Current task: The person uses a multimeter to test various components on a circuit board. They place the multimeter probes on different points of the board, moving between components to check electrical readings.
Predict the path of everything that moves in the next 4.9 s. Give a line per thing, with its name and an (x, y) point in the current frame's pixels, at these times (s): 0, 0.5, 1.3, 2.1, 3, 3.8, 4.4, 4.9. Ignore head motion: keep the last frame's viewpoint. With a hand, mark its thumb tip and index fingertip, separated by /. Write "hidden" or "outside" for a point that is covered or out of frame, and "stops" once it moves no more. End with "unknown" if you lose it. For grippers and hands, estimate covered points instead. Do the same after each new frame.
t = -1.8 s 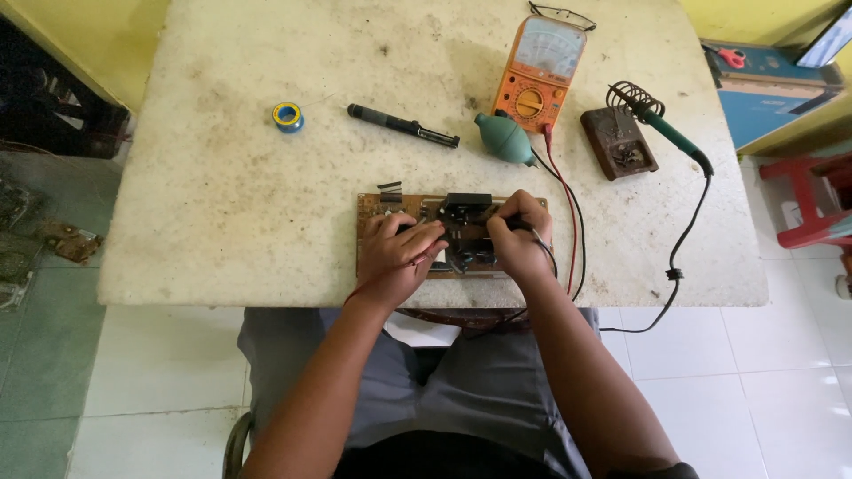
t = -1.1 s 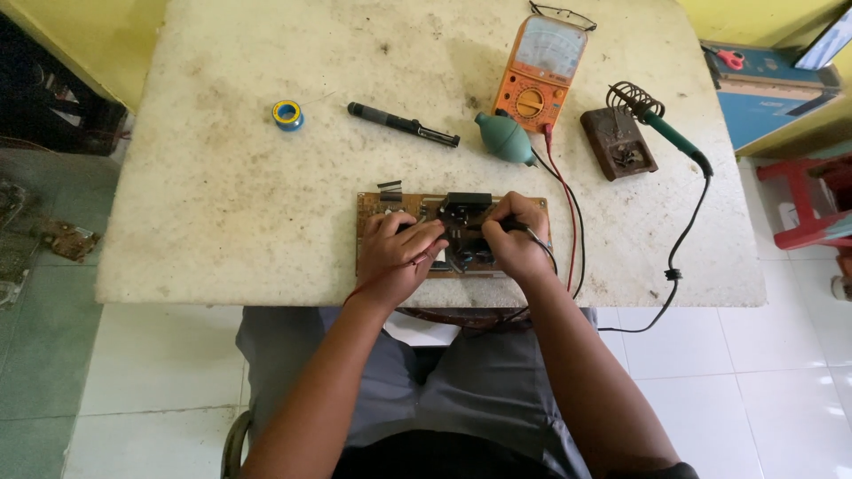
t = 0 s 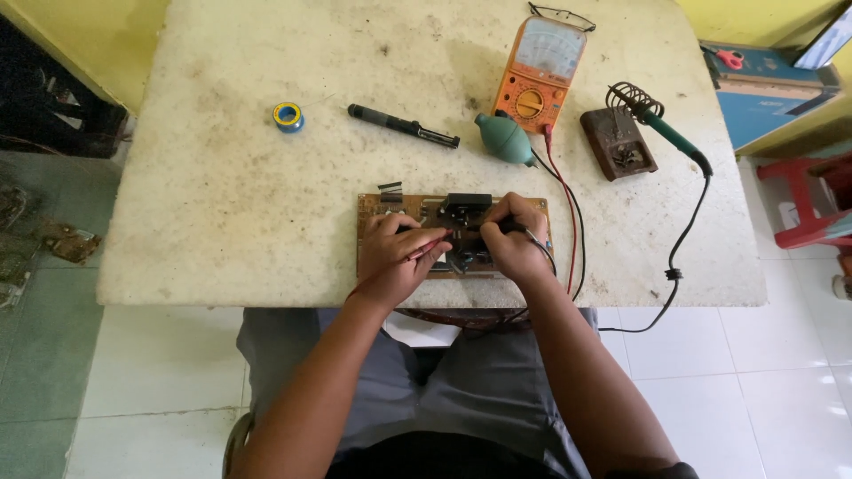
red multimeter probe: (423, 249) (426, 249) (427, 248) (425, 248) (421, 220) (431, 207) stops
black multimeter probe: (506, 226) (506, 226) (506, 226) (506, 228) (505, 229) (506, 227) (544, 229) (522, 236)
left hand: (447, 243)/(443, 232) (451, 240)/(445, 228) (446, 239)/(446, 230) (447, 238)/(446, 228) (444, 219)/(439, 224) (455, 201)/(448, 219) stops
right hand: (491, 226)/(489, 225) (490, 225)/(489, 224) (490, 225)/(489, 223) (490, 226)/(488, 224) (490, 228)/(489, 225) (491, 225)/(489, 221) (527, 226)/(534, 223) (508, 232)/(511, 229)

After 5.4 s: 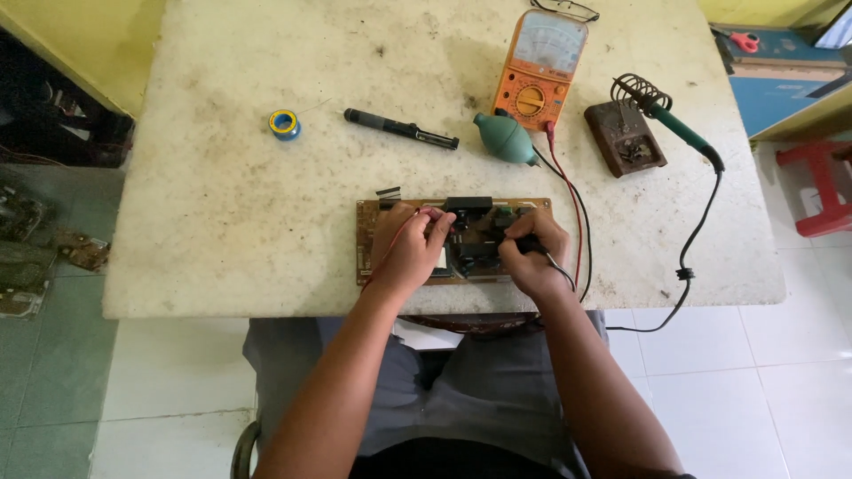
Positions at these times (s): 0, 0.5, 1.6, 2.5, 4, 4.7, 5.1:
red multimeter probe: (431, 213) (432, 213) (437, 221) (450, 244) (458, 249) stops
black multimeter probe: (526, 242) (528, 245) (529, 245) (529, 246) (528, 246) (542, 239) (539, 230)
left hand: (452, 210)/(447, 225) (450, 209)/(448, 224) (457, 216)/(458, 217) (471, 237)/(473, 228) stops

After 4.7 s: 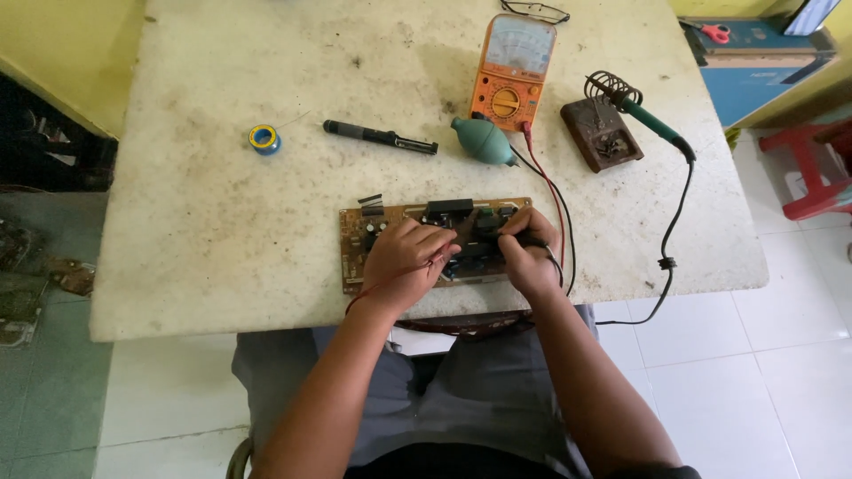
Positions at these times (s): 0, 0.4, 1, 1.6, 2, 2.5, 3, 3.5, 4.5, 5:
black multimeter probe: (524, 238) (521, 229) (523, 227) (520, 229) (521, 229) (521, 230) (522, 230) (521, 230) (540, 195) (506, 185)
right hand: (507, 236)/(507, 236) (506, 232)/(502, 229) (505, 231)/(503, 228) (505, 232)/(501, 228) (504, 231)/(501, 229) (504, 232)/(500, 229) (504, 233)/(501, 230) (504, 233)/(501, 230) (521, 199)/(520, 197) (500, 190)/(495, 189)

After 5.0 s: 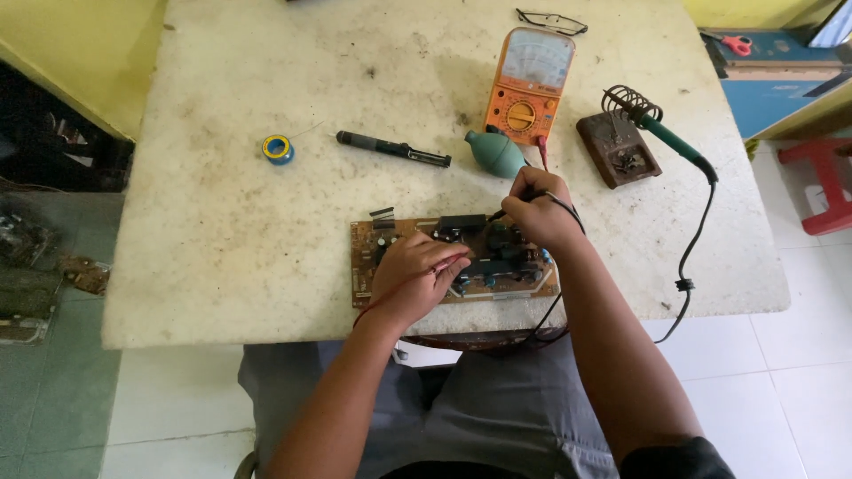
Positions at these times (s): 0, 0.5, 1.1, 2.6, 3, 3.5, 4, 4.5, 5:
red multimeter probe: (446, 262) (446, 264) (445, 263) (441, 261) (443, 263) (437, 263) (443, 273) (471, 310) (474, 309)
black multimeter probe: (520, 201) (523, 207) (531, 208) (589, 248) (589, 247) (595, 238) (594, 262) (547, 322) (545, 319)
left hand: (466, 258)/(467, 254) (465, 259)/(467, 253) (464, 260)/(467, 254) (463, 259)/(468, 251) (464, 259)/(468, 250) (458, 252)/(467, 241) (463, 265)/(461, 246) (480, 323)/(478, 308) (484, 318)/(483, 305)
right hand: (515, 206)/(509, 205) (518, 206)/(515, 205) (522, 206)/(517, 206) (587, 246)/(593, 249) (587, 247)/(592, 247) (598, 244)/(592, 233) (586, 251)/(585, 261) (533, 307)/(539, 317) (535, 306)/(537, 314)

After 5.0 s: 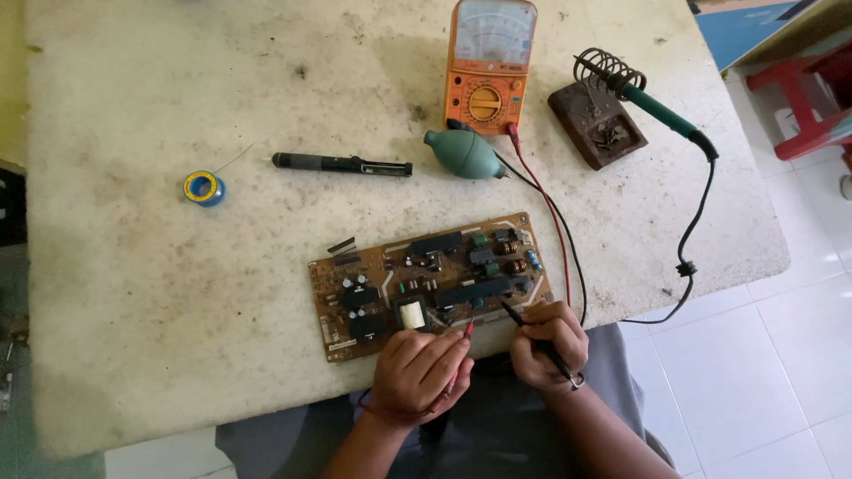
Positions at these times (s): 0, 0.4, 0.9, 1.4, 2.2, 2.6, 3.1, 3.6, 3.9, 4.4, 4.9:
red multimeter probe: (459, 351) (455, 351) (466, 349) (483, 340) (482, 339) (482, 340) (481, 339) (480, 343) (478, 352) (374, 353) (304, 325)
black multimeter probe: (539, 342) (538, 340) (539, 339) (540, 340) (539, 340) (539, 341) (538, 340) (538, 340) (542, 337) (549, 341) (414, 280)
left hand: (472, 361)/(469, 344) (469, 355)/(465, 340) (478, 360)/(474, 347) (495, 337)/(491, 328) (493, 333)/(489, 325) (493, 333)/(488, 324) (490, 335)/(488, 326) (490, 340)/(486, 329) (490, 348)/(486, 336) (378, 359)/(383, 347) (311, 310)/(312, 303)
right hand: (527, 327)/(530, 337) (527, 326)/(531, 335) (528, 326)/(533, 335) (527, 326)/(531, 336) (525, 326)/(529, 334) (526, 327)/(531, 336) (527, 327)/(530, 335) (526, 329)/(529, 335) (530, 325)/(532, 333) (534, 330)/(540, 339) (387, 288)/(392, 278)

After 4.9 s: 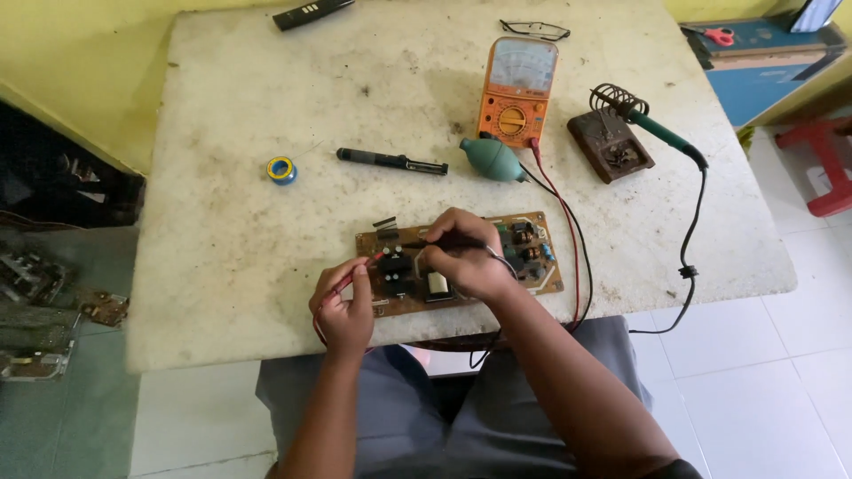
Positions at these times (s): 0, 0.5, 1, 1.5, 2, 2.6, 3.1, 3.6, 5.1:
red multimeter probe: (353, 275) (349, 282) (350, 282) (353, 280) (352, 281) (351, 282) (350, 285) (345, 293) (346, 292)
left hand: (359, 265)/(361, 258) (359, 269)/(361, 264) (361, 270)/(363, 264) (361, 271)/(365, 265) (363, 272)/(366, 264) (361, 273)/(366, 266) (359, 274)/(367, 270) (350, 282)/(364, 285) (352, 281)/(364, 287)

